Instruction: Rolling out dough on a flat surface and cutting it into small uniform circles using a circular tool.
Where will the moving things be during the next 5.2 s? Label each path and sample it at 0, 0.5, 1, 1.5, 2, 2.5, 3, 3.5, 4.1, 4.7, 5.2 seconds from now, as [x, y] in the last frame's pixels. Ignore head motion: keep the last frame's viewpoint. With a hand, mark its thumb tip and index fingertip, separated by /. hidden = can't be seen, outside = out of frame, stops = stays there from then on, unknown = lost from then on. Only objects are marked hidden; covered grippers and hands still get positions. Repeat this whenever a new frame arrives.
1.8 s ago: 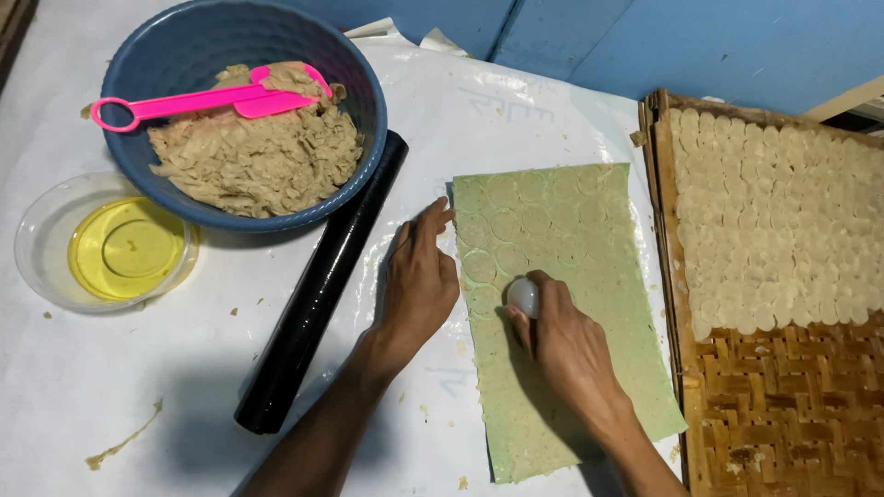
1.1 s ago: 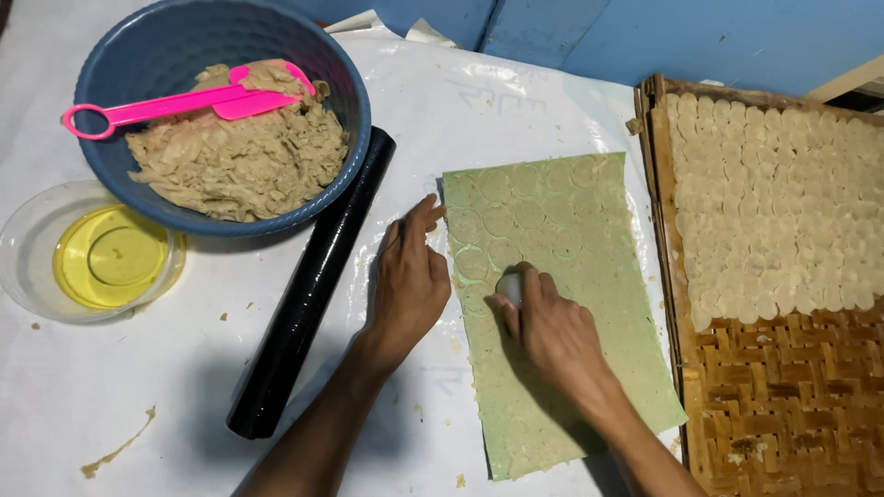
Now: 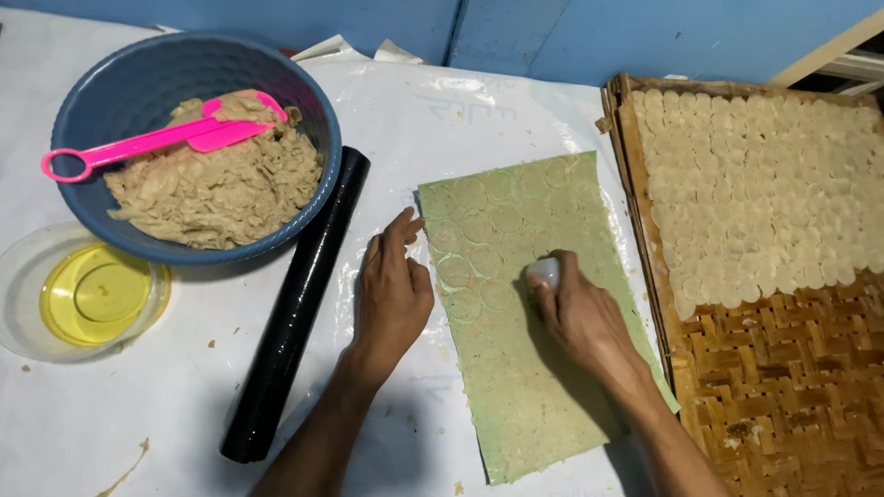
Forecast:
small translucent round dough cutter: [543, 275] [557, 266] [598, 263] [586, 261] [635, 263] [613, 261] [626, 393] [588, 417] [474, 298] [455, 281] [469, 327]
right hand: [532, 284]/[546, 266] [542, 274]/[568, 262] [590, 275]/[606, 256] [577, 265]/[596, 257] [625, 269]/[642, 255] [605, 269]/[622, 256] [622, 401]/[640, 380] [591, 416]/[582, 404] [463, 309]/[490, 276] [442, 295]/[471, 271] [457, 340]/[484, 305]

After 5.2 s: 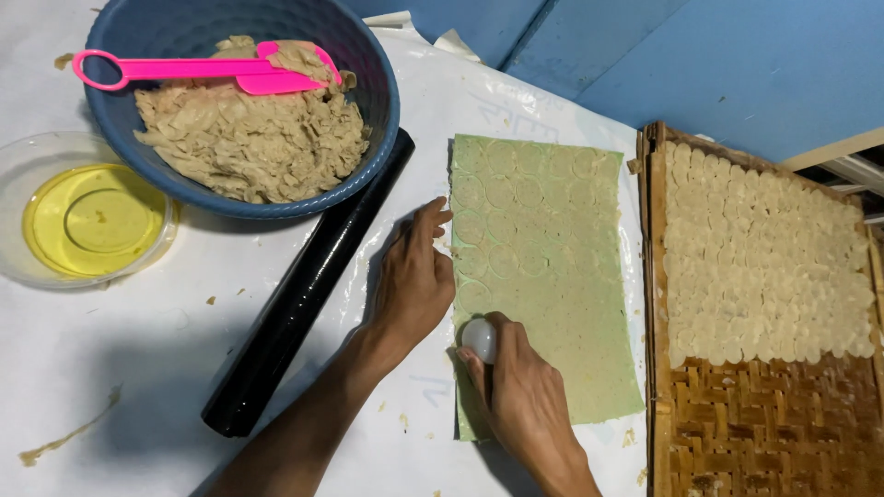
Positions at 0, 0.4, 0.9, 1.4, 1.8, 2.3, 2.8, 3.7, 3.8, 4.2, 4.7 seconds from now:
small translucent round dough cutter: [479, 340] [471, 336] [518, 297] [506, 289] [530, 301] [505, 318] [545, 313] [541, 285] [562, 291] [543, 318] [551, 320]
right hand: [466, 350]/[497, 320] [457, 346]/[490, 315] [502, 305]/[535, 277] [492, 300]/[518, 276] [520, 308]/[539, 289] [489, 321]/[520, 311] [537, 315]/[561, 298] [526, 292]/[542, 282] [550, 298]/[567, 284] [528, 318]/[557, 313] [544, 321]/[561, 315]

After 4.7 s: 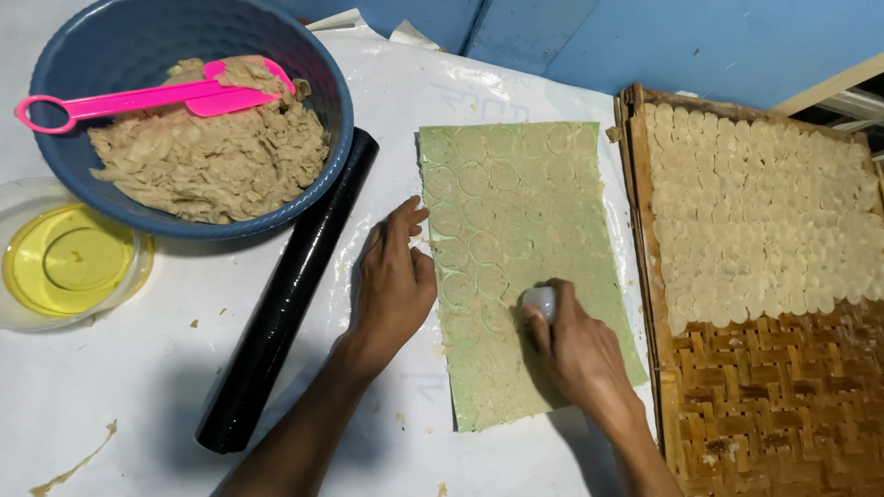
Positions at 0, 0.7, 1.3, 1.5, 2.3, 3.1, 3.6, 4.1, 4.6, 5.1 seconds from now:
small translucent round dough cutter: [539, 304] [554, 262] [568, 302] [562, 294] [584, 264] [605, 298] [588, 298] [619, 275] [609, 265] [618, 296]
right hand: [531, 306]/[550, 297] [542, 267]/[562, 257] [554, 310]/[577, 287] [547, 298]/[573, 290] [574, 270]/[592, 253] [592, 307]/[607, 290] [579, 306]/[597, 290] [608, 285]/[626, 267] [603, 273]/[619, 260] [610, 303]/[625, 287]

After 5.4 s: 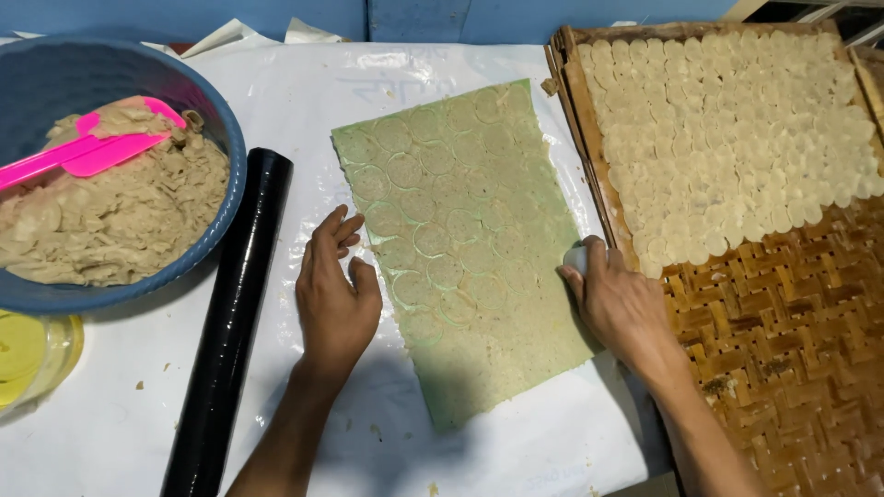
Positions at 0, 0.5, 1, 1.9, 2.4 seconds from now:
small translucent round dough cutter: [576, 260] [504, 445] [454, 349] [448, 363] [437, 366]
right hand: [571, 269]/[589, 255] [498, 452]/[509, 410] [437, 365]/[464, 320] [436, 377]/[462, 334] [422, 380]/[453, 340]

